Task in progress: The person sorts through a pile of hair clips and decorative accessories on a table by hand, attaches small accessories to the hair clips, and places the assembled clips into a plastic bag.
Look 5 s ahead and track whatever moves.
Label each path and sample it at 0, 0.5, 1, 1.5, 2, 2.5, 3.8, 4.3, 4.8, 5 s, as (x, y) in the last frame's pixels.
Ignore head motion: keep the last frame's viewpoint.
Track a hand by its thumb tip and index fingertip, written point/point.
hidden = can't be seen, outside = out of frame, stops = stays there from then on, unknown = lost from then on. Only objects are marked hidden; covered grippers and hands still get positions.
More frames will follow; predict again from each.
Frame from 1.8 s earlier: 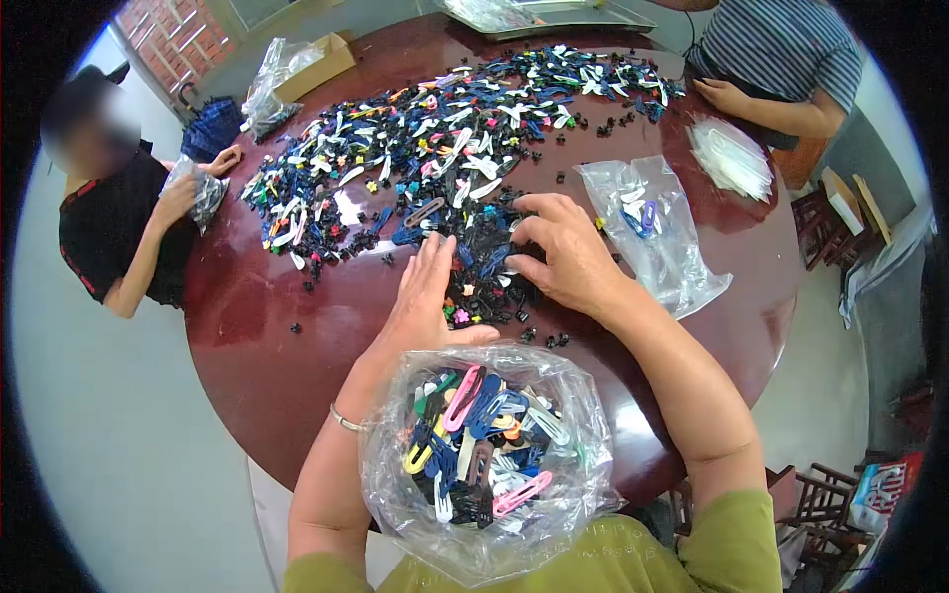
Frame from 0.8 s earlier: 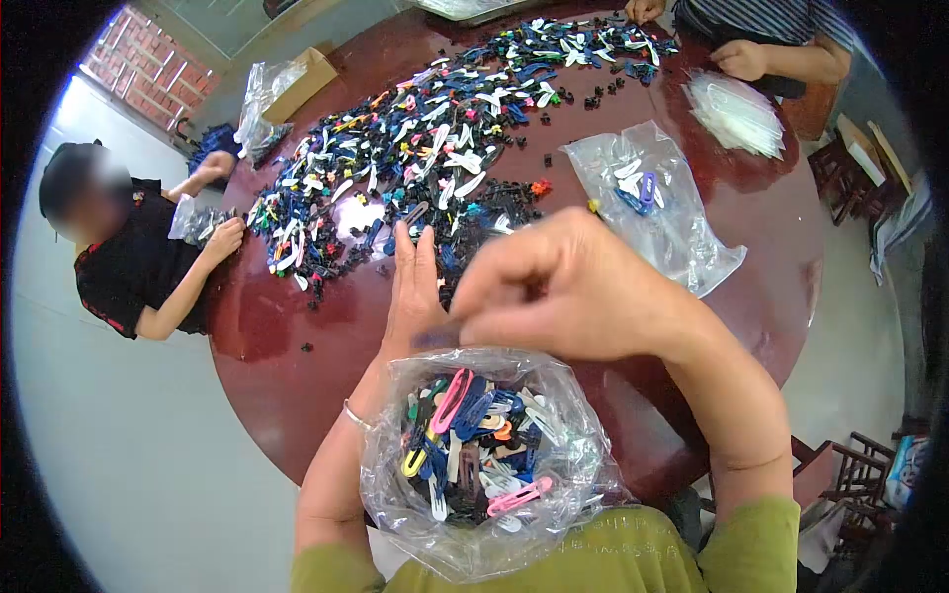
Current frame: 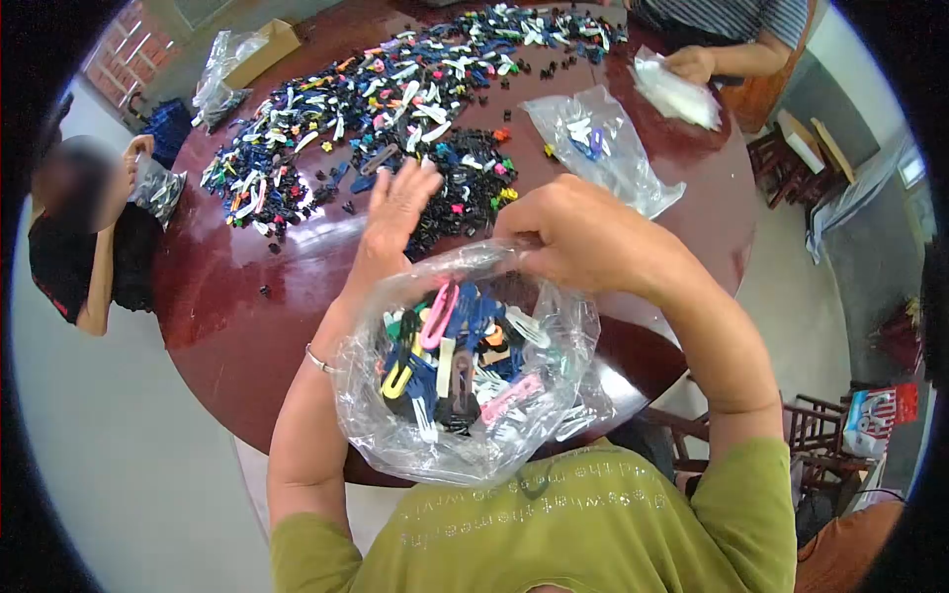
large clear plastic bag of hair clips: (466, 365) (467, 370) (485, 410) (496, 415) (493, 415) (476, 380) stops
left hand: (471, 278)/(436, 172) (461, 306)/(477, 300) (452, 343)/(445, 340) (461, 367)/(463, 348) (467, 373)/(462, 352) (360, 189)/(336, 172) (428, 278)/(415, 203) (433, 245)/(386, 178) (426, 246)/(393, 186) (416, 242)/(377, 194)
right hand: (529, 260)/(520, 245) (521, 245)/(502, 230) (537, 267)/(527, 233) (451, 297)/(414, 259) (412, 294)/(384, 264) (443, 154)/(475, 118) (485, 255)/(467, 180) (466, 218)/(456, 151) (464, 194)/(460, 169) (482, 227)/(470, 204)

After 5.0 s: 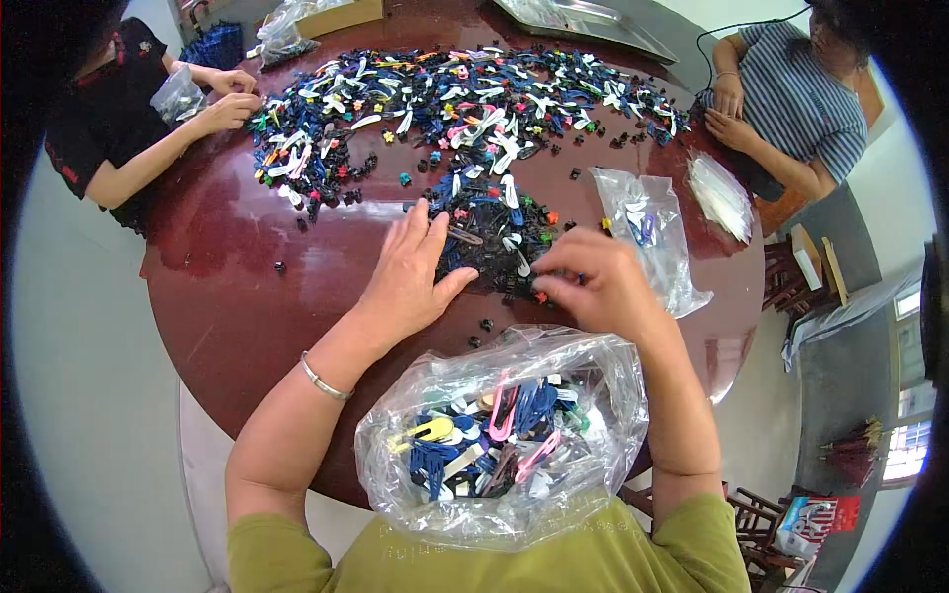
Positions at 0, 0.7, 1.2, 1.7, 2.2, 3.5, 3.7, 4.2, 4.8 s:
large brown oval hair clip: (464, 234) (461, 235) (499, 230) (487, 236) (541, 219) (523, 387) stops
white snap hair clip: (516, 255) (516, 255) (516, 255) (516, 255) (516, 255) (579, 281) (505, 374) hidden hidden
left hand: (463, 276)/(439, 212) (437, 248)/(442, 211) (447, 278)/(439, 244) (453, 248)/(448, 226) (443, 257)/(433, 234) (448, 280)/(440, 262) (449, 278)/(441, 260) (453, 285)/(449, 266) (447, 277)/(441, 264)
right hand: (544, 289)/(540, 263) (488, 259)/(491, 238) (525, 227)/(523, 232) (520, 240)/(516, 242) (574, 230)/(572, 227) (588, 281)/(580, 269) (556, 248)/(553, 238) (496, 295)/(504, 288) (555, 253)/(556, 260)

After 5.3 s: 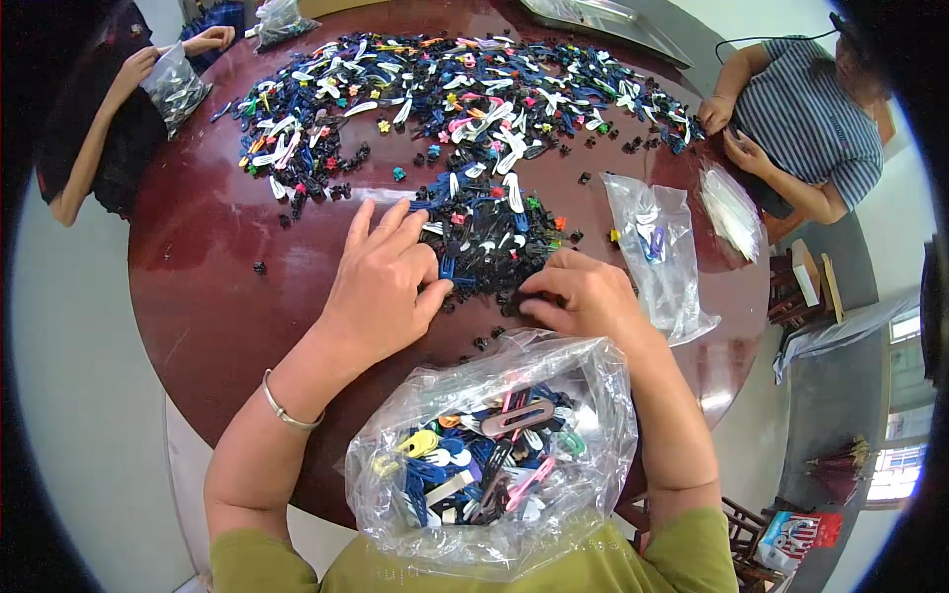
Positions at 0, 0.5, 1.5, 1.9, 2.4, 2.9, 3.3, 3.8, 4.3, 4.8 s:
white snap hair clip: hidden hidden hidden hidden hidden (523, 240) (536, 233) (516, 381) hidden hidden
left hand: (435, 286)/(419, 279) (430, 249)/(420, 209) (480, 330)/(448, 218) (474, 315)/(456, 215) (476, 319)/(463, 213) (476, 304)/(448, 206) (456, 288)/(432, 259) (447, 275)/(435, 253) (446, 269)/(440, 259) (448, 264)/(444, 256)
right hand: (538, 303)/(535, 288) (550, 256)/(560, 226) (584, 317)/(596, 266) (536, 284)/(545, 247) (540, 253)/(537, 228) (542, 242)/(544, 235) (559, 232)/(558, 227) (553, 259)/(548, 240) (491, 298)/(479, 278) (493, 285)/(495, 267)

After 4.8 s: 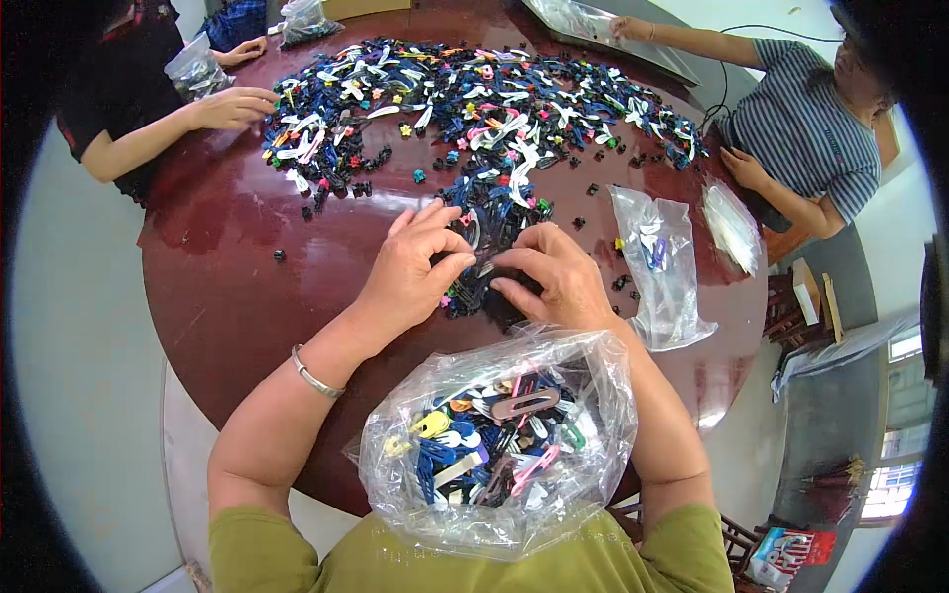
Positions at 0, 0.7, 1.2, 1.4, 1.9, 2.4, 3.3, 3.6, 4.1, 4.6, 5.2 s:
navy blue snap hair clip: hidden hidden (506, 274) (535, 262) hidden hidden hidden hidden hidden hidden hidden
black snap hair clip: hidden hidden hidden hidden hidden (511, 264) (526, 262) (562, 261) hidden hidden hidden
white snap hair clip: hidden hidden hidden hidden hidden hidden hidden (531, 261) (512, 259) (545, 234) (500, 436)
left hand: (465, 261)/(461, 253) (477, 260)/(477, 262) (484, 284)/(488, 267) (452, 242)/(442, 209) (477, 276)/(472, 234) (468, 261)/(474, 239) (472, 283)/(476, 242) (471, 283)/(476, 241) (474, 286)/(477, 241) (469, 267)/(467, 221) (457, 273)/(455, 250)
right hand: (505, 282)/(509, 265) (546, 292)/(545, 277) (514, 283)/(516, 282) (561, 262)/(559, 264) (518, 284)/(518, 263) (536, 262)/(538, 259) (551, 265)/(546, 254) (583, 265)/(573, 252) (541, 269)/(543, 253) (557, 258)/(561, 257) (523, 275)/(520, 258)

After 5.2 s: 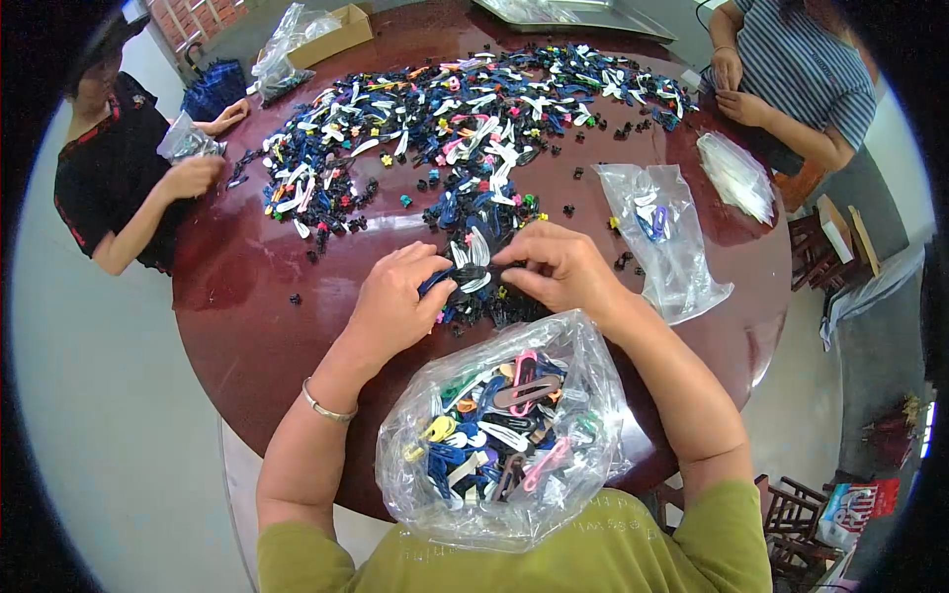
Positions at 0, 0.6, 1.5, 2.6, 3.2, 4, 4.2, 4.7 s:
navy blue snap hair clip: hidden hidden hidden (456, 289) (452, 282) (493, 265) (512, 314) hidden
left hand: (448, 286)/(443, 265) (459, 285)/(456, 272) (439, 280)/(439, 259) (467, 309)/(461, 272) (448, 296)/(446, 272) (448, 268)/(444, 256) (428, 269)/(417, 248) (486, 310)/(451, 236)
right hand: (511, 275)/(503, 260) (496, 293)/(495, 273) (533, 262)/(534, 264) (489, 303)/(486, 290) (552, 313)/(553, 312) (516, 259)/(517, 257) (525, 271)/(520, 265) (504, 272)/(501, 249)

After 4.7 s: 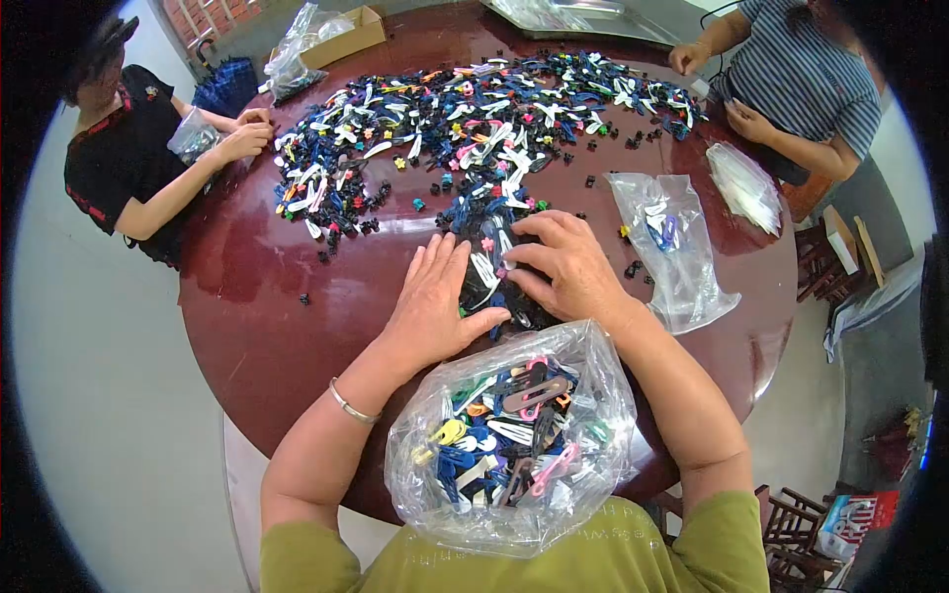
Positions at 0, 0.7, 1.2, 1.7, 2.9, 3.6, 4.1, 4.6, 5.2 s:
white snap hair clip: (504, 245) (504, 245) (504, 245) (504, 245) (504, 245) (511, 253) (537, 309) (535, 393) (535, 393)
left hand: (497, 315)/(464, 241) (472, 279)/(465, 263) (469, 276)/(468, 263) (489, 296)/(483, 286) (487, 299)/(480, 289) (484, 301)/(461, 248) (503, 322)/(456, 236) (472, 270)/(439, 222) (451, 263)/(448, 229)
right hand: (517, 278)/(514, 255) (553, 230)/(545, 226) (541, 269)/(531, 258) (505, 295)/(504, 285) (534, 289)/(527, 273) (523, 274)/(522, 255) (585, 322)/(571, 303) (524, 318)/(512, 286) (512, 298)/(508, 281)

